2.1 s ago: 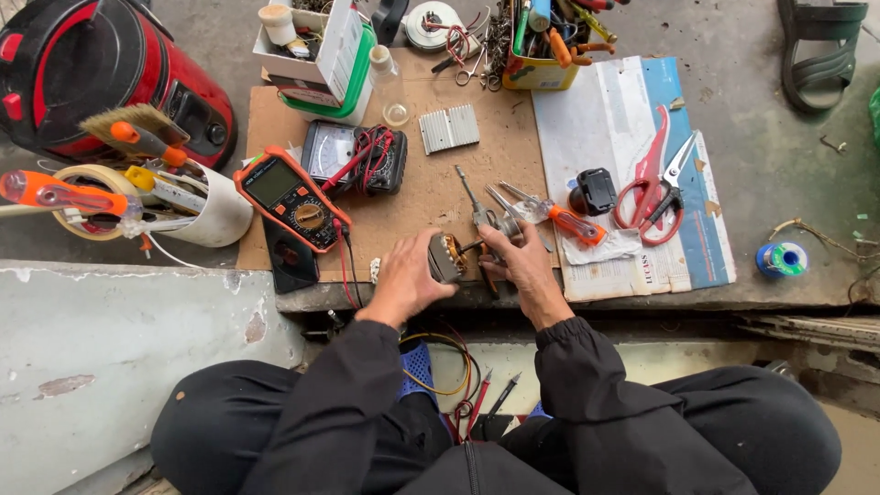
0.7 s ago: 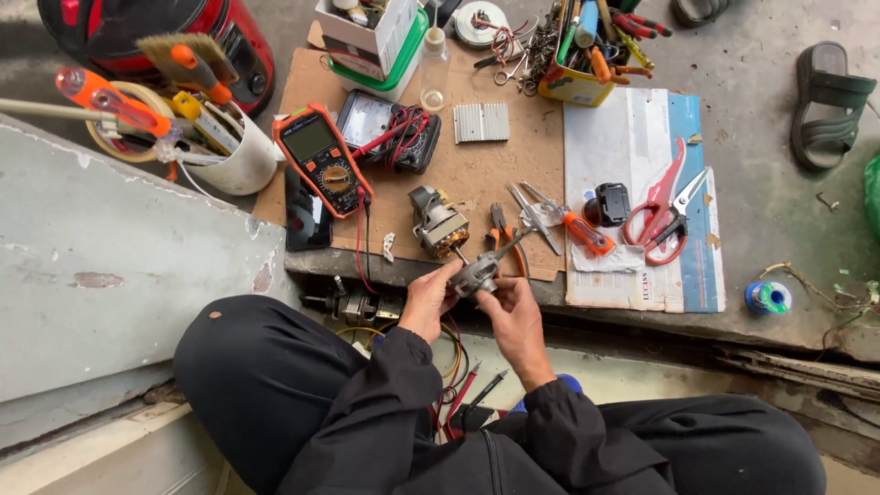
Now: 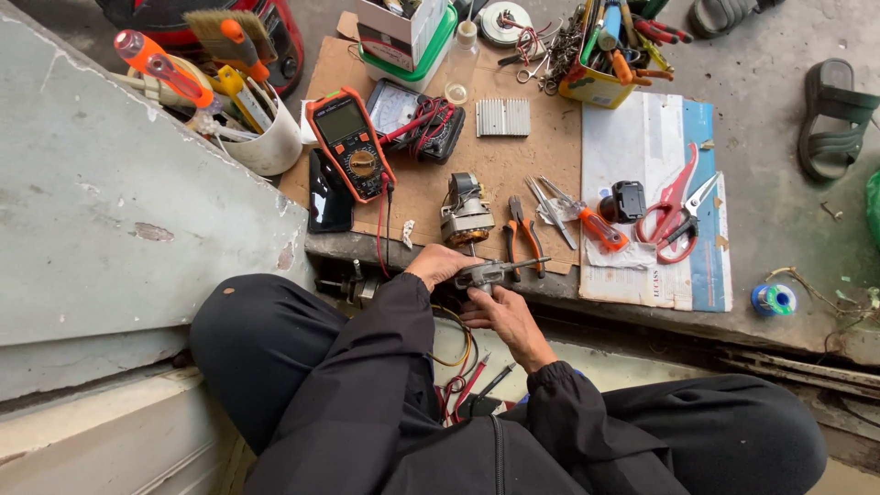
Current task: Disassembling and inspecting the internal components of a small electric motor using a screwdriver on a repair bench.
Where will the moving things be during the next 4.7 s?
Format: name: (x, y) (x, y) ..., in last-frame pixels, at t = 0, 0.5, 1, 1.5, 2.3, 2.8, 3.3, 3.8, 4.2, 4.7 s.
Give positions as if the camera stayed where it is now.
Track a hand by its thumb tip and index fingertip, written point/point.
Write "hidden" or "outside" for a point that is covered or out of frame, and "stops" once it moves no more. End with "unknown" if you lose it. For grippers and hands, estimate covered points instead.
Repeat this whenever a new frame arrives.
grey metal motor end cover with rod: (483, 275) (490, 273) (494, 275) (509, 309) (547, 177) stops
left hand: (482, 262)/(471, 265) (486, 258)/(475, 261) (490, 257)/(478, 261) (495, 254)/(487, 259) (508, 260)/(505, 263) (492, 266)/(493, 263) (472, 230)/(441, 215) (466, 225)/(447, 215) stops
right hand: (470, 289)/(470, 299) (478, 291)/(488, 297) (482, 296)/(493, 296) (500, 334)/(511, 339) (504, 242)/(507, 230) (494, 243)/(500, 228) (490, 239)/(493, 229) (495, 239)/(495, 234) (494, 241)/(498, 235) (512, 253)/(518, 249)

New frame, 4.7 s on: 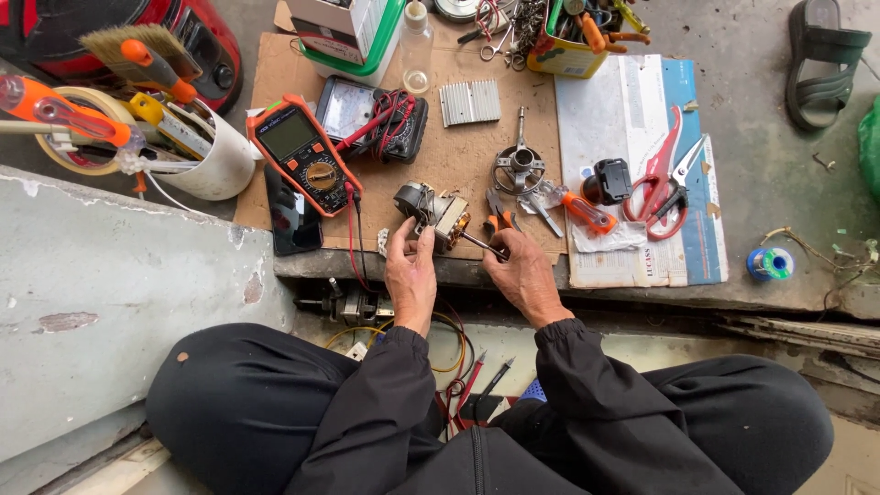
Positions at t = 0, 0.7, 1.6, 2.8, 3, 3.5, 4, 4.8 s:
small electric motor body with copper windings: (435, 214) (432, 214) (435, 217) (448, 202) (446, 209) (442, 214) (434, 215) (494, 280)
grey metal motor end cover with rod: (518, 166) (518, 166) (518, 166) (518, 166) (521, 159) (548, 183) (568, 248) (648, 292)
left hand: (432, 229)/(415, 221) (431, 233)/(405, 227) (420, 252)/(399, 247) (437, 199)/(403, 228) (447, 192)/(409, 221) (447, 172)/(416, 204) (441, 187)/(428, 205) (467, 244)/(490, 252)
right hand: (486, 254)/(492, 249) (534, 286)/(533, 277) (599, 294)/(595, 288) (525, 179)/(553, 131) (508, 167)/(530, 132) (552, 182)/(569, 169) (588, 252)/(593, 240) (675, 328)/(683, 289)

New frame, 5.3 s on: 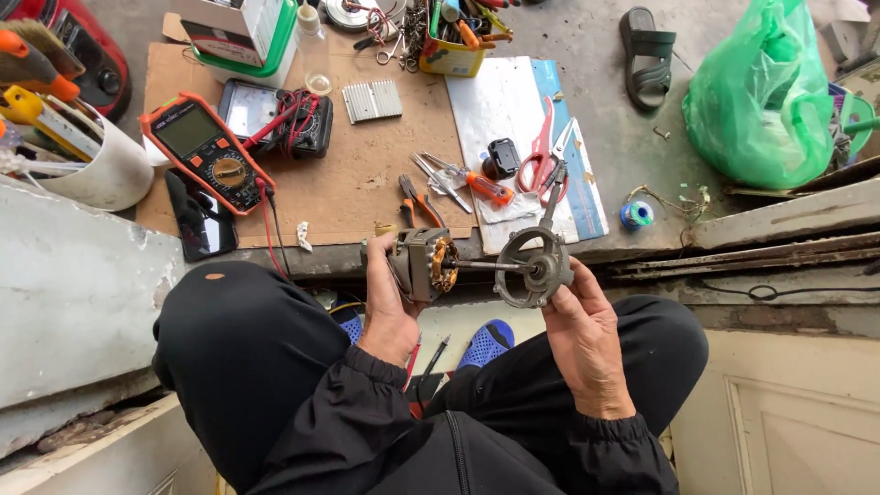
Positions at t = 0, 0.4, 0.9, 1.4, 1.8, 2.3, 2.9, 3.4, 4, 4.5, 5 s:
grey metal motor end cover with rod: (533, 267) (524, 270) (508, 276) (498, 282) (497, 279) (491, 276) (465, 279) stops
left hand: (392, 229)/(411, 245) (392, 226)/(403, 236) (392, 223)/(410, 238) (390, 223)/(414, 237) (399, 230)/(419, 248) (399, 232)/(422, 250) (407, 234)/(421, 247) (401, 234)/(412, 241) (398, 236)/(392, 239) (402, 235)/(390, 231) (393, 238)/(390, 241)
right hand: (558, 291)/(561, 259) (544, 292)/(546, 262) (524, 292)/(527, 260) (516, 294)/(518, 266) (515, 291)/(514, 264) (510, 288)/(508, 263) (477, 295)/(479, 266) (482, 266)/(481, 271) (486, 260)/(477, 287) (479, 272)/(479, 289) (466, 303)/(473, 270)

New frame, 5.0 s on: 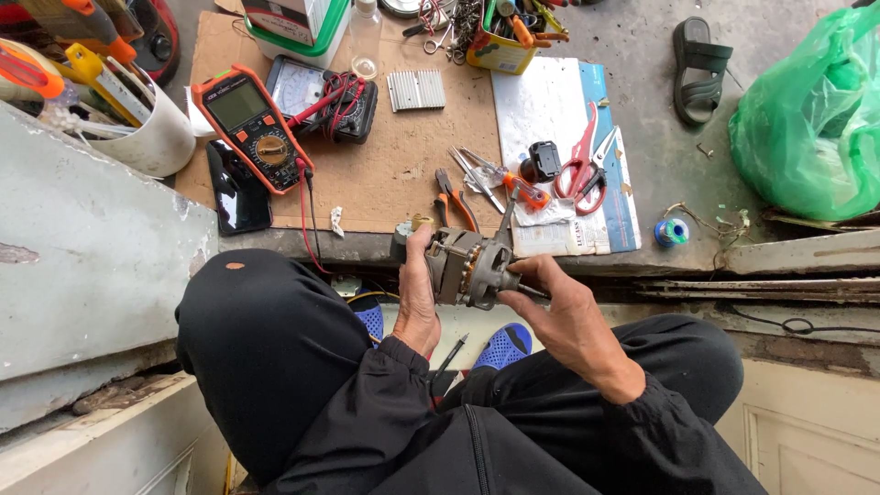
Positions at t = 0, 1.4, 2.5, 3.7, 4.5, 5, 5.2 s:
small electric motor body with copper windings: (444, 264) (443, 269) (440, 268) (407, 229) (441, 154) (454, 152) (418, 171)
grey metal motor end cover with rod: (488, 274) (477, 276) (473, 277) (450, 239) (434, 198) stops
left hand: (430, 225)/(422, 228) (433, 226)/(443, 241) (426, 230)/(430, 241) (385, 187)/(359, 219) (383, 177)/(365, 162) (474, 190)/(418, 175) (457, 176)/(401, 174)
right hand: (497, 297)/(507, 265) (491, 297)/(493, 274) (488, 297)/(492, 279) (408, 262)/(460, 220) (475, 186)/(455, 174) (474, 193)/(459, 176) (427, 216)/(430, 170)

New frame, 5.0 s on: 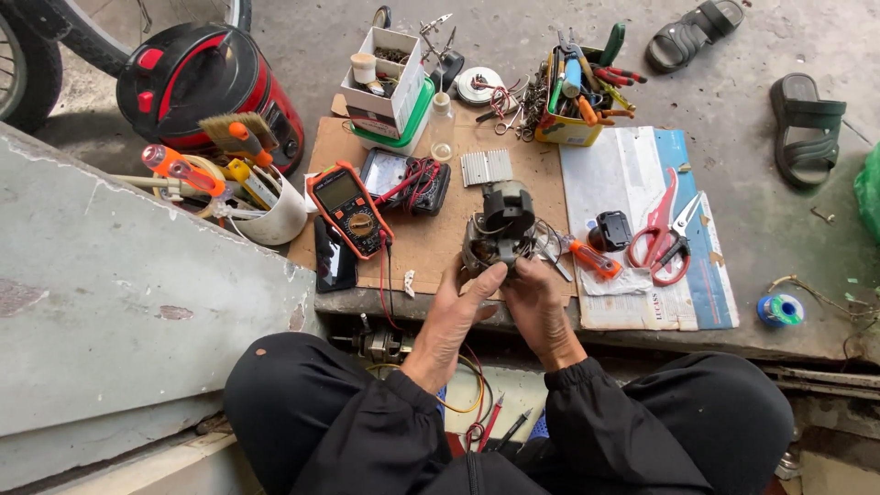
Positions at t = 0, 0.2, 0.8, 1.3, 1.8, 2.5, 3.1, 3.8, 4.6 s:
small electric motor body with copper windings: (500, 228) (467, 247) (468, 257) (463, 252) (464, 251) (470, 258) (471, 265) (463, 260) (463, 262)
grey metal motor end cover with rod: (486, 267) (486, 267) (485, 268) (477, 265) (441, 244) (452, 246) (452, 249) (444, 247) (444, 247)
orange-handled screwdriver: (583, 253) (583, 253) (583, 253) (583, 253) (576, 242) (548, 285) (543, 304) (509, 309) (508, 308)
left hand: (507, 268)/(470, 248) (493, 256)/(456, 246) (447, 242)/(447, 240) (453, 228)/(441, 236) (486, 242)/(430, 225) (505, 278)/(447, 214) (501, 286)/(448, 234) (502, 292)/(427, 240) (503, 291)/(430, 240)
right hand: (522, 262)/(509, 246) (474, 286)/(481, 243) (457, 297)/(473, 267) (447, 290)/(466, 262) (593, 261)/(601, 244) (572, 306)/(573, 287) (572, 328)/(575, 310) (539, 330)/(537, 313) (537, 327)/(535, 312)

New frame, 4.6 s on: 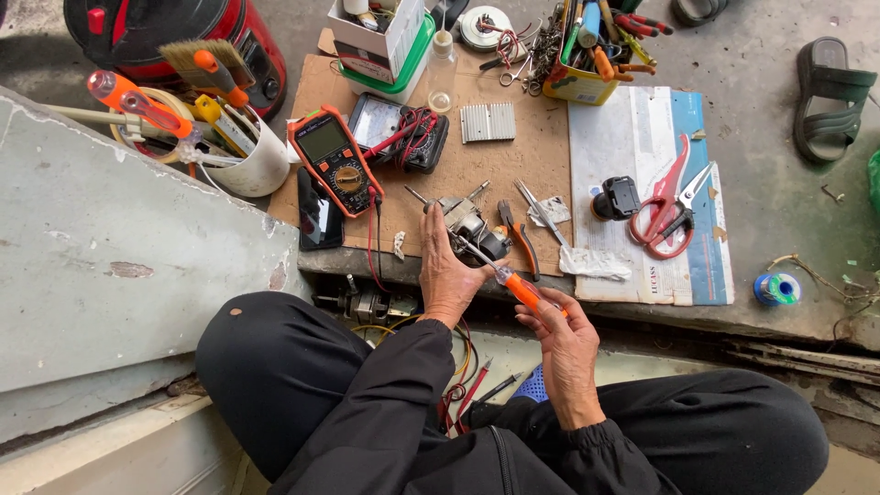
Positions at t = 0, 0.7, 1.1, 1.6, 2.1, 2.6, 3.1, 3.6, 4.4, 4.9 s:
orange-handled screwdriver: (514, 283) (513, 282) (511, 282) (512, 286) (501, 305) (494, 303) (494, 298) (490, 300) (481, 303) (480, 306)
left hand: (509, 265)/(435, 206) (507, 266)/(435, 201) (501, 267)/(437, 200) (482, 271)/(477, 274) (506, 285)/(497, 287) (503, 279)/(497, 280) (496, 283)/(504, 267) (502, 277)/(497, 264) (484, 280)/(498, 267) (488, 279)/(490, 268)
right hand: (544, 305)/(542, 288) (561, 284)/(538, 290) (540, 284)/(536, 287) (554, 283)/(540, 296) (517, 319)/(535, 304) (513, 326)/(526, 311) (537, 300)/(517, 334) (505, 332)/(529, 306) (529, 309)/(499, 336) (491, 337)/(517, 312)

